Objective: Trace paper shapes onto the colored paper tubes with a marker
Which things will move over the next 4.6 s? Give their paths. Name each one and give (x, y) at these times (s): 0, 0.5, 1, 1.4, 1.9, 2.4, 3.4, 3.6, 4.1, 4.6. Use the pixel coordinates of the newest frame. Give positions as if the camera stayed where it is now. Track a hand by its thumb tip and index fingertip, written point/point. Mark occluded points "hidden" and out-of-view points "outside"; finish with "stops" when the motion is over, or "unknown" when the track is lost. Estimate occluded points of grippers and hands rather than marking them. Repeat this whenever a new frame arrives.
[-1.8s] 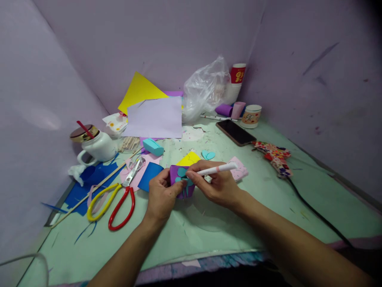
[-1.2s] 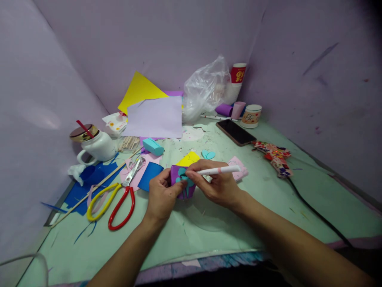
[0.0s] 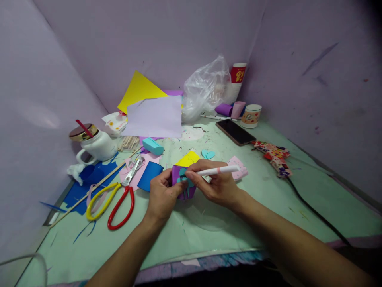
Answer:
white marker pen: (211, 171) (214, 169) (212, 169) (211, 170) (211, 170) (210, 171) (204, 173) (223, 169) (207, 169) (208, 172)
light blue paper flower cutout: (184, 179) (186, 179) (184, 178) (184, 179) (184, 179) (185, 179) (184, 178) (187, 180) (185, 177) (186, 188)
left hand: (190, 181)/(186, 174) (190, 181)/(187, 174) (189, 180)/(185, 173) (188, 181)/(185, 174) (188, 182)/(186, 174) (189, 183)/(185, 174) (189, 183)/(188, 174) (190, 182)/(187, 173) (187, 179)/(183, 171) (185, 178)/(183, 182)
right hand: (187, 174)/(186, 178) (188, 170)/(186, 174) (190, 171)/(189, 178) (189, 173)/(187, 178) (188, 173)/(187, 178) (187, 172)/(186, 178) (184, 177)/(182, 180) (196, 162)/(190, 160) (187, 175)/(193, 160) (187, 181)/(194, 167)

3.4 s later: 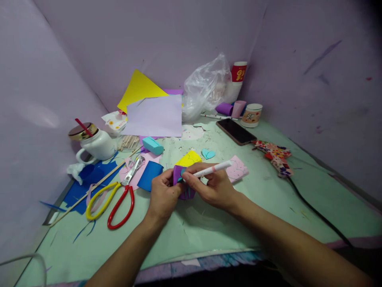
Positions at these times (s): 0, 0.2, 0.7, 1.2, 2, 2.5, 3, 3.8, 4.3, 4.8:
white marker pen: (205, 172) (224, 169) (208, 168) (208, 172) (213, 186) (207, 189) (205, 189) (205, 187) (206, 186) (208, 183)
purple paper tube: (184, 182) (186, 182) (184, 180) (185, 188) (180, 189) (179, 190) stops
light blue paper flower cutout: (184, 178) (187, 179) (185, 177) (185, 187) (183, 184) (182, 187) stops
left hand: (189, 183)/(188, 174) (190, 181)/(187, 173) (187, 179)/(183, 170) (185, 177)/(183, 181) (180, 178)/(181, 183) (181, 178)/(182, 182) (180, 180)/(181, 184) stops
right hand: (184, 177)/(182, 180) (196, 162)/(190, 159) (187, 175)/(193, 160) (187, 181)/(194, 167) (184, 185)/(185, 192) (181, 188)/(181, 190) (180, 190)/(182, 195) (181, 190)/(185, 200) (182, 189)/(188, 200) (184, 187)/(190, 197)

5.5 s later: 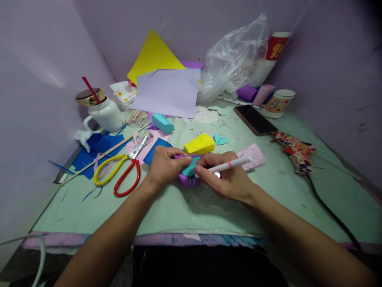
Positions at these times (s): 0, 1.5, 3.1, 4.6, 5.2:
white marker pen: (223, 167) (220, 145) (268, 132) (245, 148) (248, 145)
purple paper tube: (189, 172) (193, 161) (191, 139) stops
light blue paper flower cutout: (190, 169) (191, 151) (198, 175) stops
left hand: (191, 160)/(190, 165) (188, 146)/(187, 149) (197, 151)/(180, 135) (198, 153)/(177, 135) (196, 152)/(175, 134)
right hand: (196, 169)/(200, 181) (203, 170)/(200, 136) (257, 109)/(228, 113) (215, 139)/(216, 145) (217, 137)/(220, 143)

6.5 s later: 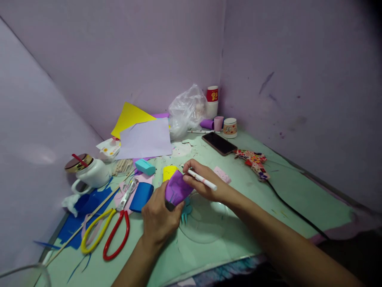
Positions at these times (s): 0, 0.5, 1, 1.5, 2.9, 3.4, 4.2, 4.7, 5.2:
white marker pen: (198, 177) (198, 177) (203, 176) (203, 196) (201, 179) (228, 164) (198, 179) (200, 177) (204, 175)
purple paper tube: (178, 188) (179, 188) (180, 188) (172, 193) (172, 189) (168, 184) (171, 183) (175, 183) (176, 187)
left hand: (179, 198)/(169, 181) (179, 198)/(171, 179) (175, 197)/(173, 182) (175, 199)/(171, 180) (176, 195)/(172, 180) (172, 193)/(170, 180) (173, 194)/(173, 182) (176, 194)/(173, 181) (181, 198)/(173, 183)
right hand: (184, 178)/(185, 175) (182, 175)/(185, 178) (182, 174)/(188, 173) (179, 193)/(187, 192) (177, 187)/(188, 172) (204, 153)/(192, 156) (179, 183)/(183, 186) (180, 180)/(184, 184) (182, 175)/(183, 178)

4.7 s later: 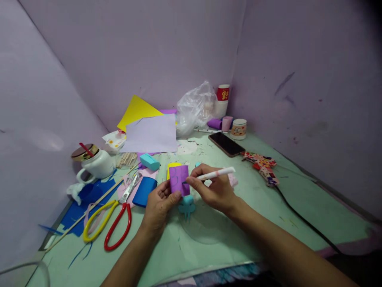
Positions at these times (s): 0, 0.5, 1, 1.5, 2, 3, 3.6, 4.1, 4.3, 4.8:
white marker pen: (209, 176) (213, 174) (211, 174) (209, 177) (216, 163) (218, 167) (200, 182) (212, 170) (206, 174) (213, 172)
left hand: (182, 191)/(178, 178) (186, 195)/(178, 180) (179, 189)/(178, 178) (172, 184)/(176, 179) (171, 185)/(181, 182) (169, 186)/(177, 180) (186, 196)/(181, 182) (182, 191)/(177, 181) stops
right hand: (187, 177)/(191, 181) (189, 172)/(191, 175) (189, 174)/(191, 178) (187, 180)/(192, 187) (202, 158)/(198, 151) (202, 157)/(195, 151) (186, 178)/(185, 174) (191, 170)/(193, 174) (188, 174)/(189, 177) (192, 169)/(193, 174)

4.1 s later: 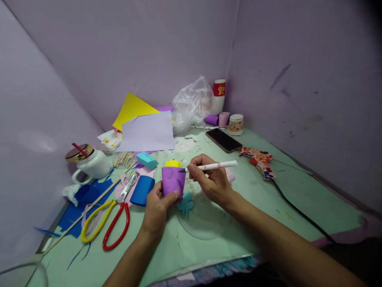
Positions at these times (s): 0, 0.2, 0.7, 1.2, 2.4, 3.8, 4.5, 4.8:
white marker pen: (208, 167) (203, 171) (209, 168) (202, 174) (202, 182) (204, 171) (213, 166) (203, 181)
purple paper tube: (173, 183) (174, 183) (173, 182) (174, 182) (169, 176) (179, 183) (168, 173) (171, 174)
left hand: (179, 189)/(175, 179) (181, 190)/(175, 179) (180, 189)/(175, 178) (182, 188)/(173, 178) (173, 183)/(170, 175) (174, 185)/(178, 179) (159, 180)/(168, 174) (162, 180)/(170, 176)
right hand: (188, 167)/(190, 172) (184, 172)/(186, 175) (189, 166)/(190, 171) (185, 175)/(184, 178) (181, 185)/(182, 190) (186, 170)/(185, 164) (195, 162)/(187, 167) (183, 181)/(181, 185)

